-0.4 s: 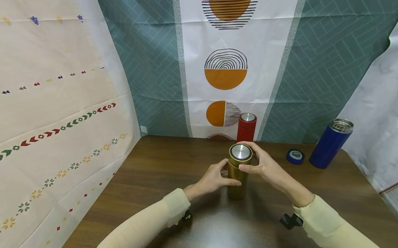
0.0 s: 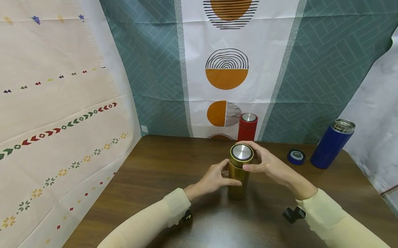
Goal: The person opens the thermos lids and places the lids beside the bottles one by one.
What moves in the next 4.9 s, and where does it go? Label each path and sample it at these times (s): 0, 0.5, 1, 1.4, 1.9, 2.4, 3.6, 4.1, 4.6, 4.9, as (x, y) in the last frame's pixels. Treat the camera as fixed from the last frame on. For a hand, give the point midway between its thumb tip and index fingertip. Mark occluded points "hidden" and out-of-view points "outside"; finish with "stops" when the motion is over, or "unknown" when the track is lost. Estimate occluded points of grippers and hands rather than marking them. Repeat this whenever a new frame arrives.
gold thermos bottle: (239, 181) (238, 181) (237, 181) (238, 181) (238, 181) (238, 180) (218, 156) (208, 149) (185, 136) (175, 132)
gold thermos lid: (241, 156) (241, 156) (241, 156) (241, 155) (244, 150) (248, 148) (249, 144) (242, 142) (222, 139) (208, 137)
left hand: (238, 174) (237, 172) (237, 172) (237, 172) (238, 173) (238, 172) (218, 151) (207, 144) (184, 133) (173, 129)
right hand: (238, 156) (237, 156) (237, 156) (238, 155) (241, 150) (244, 147) (246, 144) (242, 143) (222, 139) (207, 137)

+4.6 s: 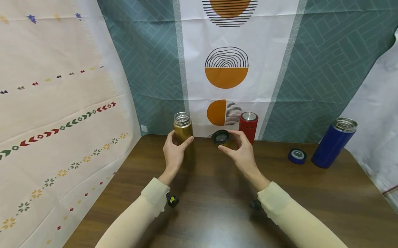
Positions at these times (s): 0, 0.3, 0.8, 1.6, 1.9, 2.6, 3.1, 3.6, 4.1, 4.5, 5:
gold thermos bottle: (184, 136) (175, 132) (166, 130) (165, 132) (166, 133) (168, 135) stops
gold thermos lid: (222, 139) (208, 137) (197, 138) (189, 148) stops
left hand: (184, 133) (173, 129) (165, 127) (165, 129) (165, 130) (160, 124) (171, 121) (187, 119) (208, 128) (221, 133) (227, 136)
right hand: (222, 139) (206, 136) (195, 137) (187, 148) (186, 150) (192, 141) (203, 133) (217, 135) (246, 142) (258, 143) (263, 141)

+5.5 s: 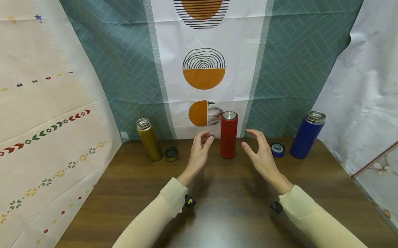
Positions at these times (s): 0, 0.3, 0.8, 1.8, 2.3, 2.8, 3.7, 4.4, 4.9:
red thermos bottle: (228, 139) (228, 139) (228, 139) (229, 139) (228, 139) (228, 140) (225, 152) (220, 171) (218, 175)
red thermos lid with silver top: (229, 118) (229, 118) (229, 118) (230, 117) (229, 118) (229, 119) (225, 128) (221, 146) (218, 152)
left hand: (209, 135) (210, 129) (212, 121) (215, 118) (216, 119) (215, 118) (214, 125) (212, 142) (216, 147)
right hand: (242, 137) (241, 133) (238, 130) (228, 131) (226, 134) (225, 134) (222, 146) (217, 163) (216, 167)

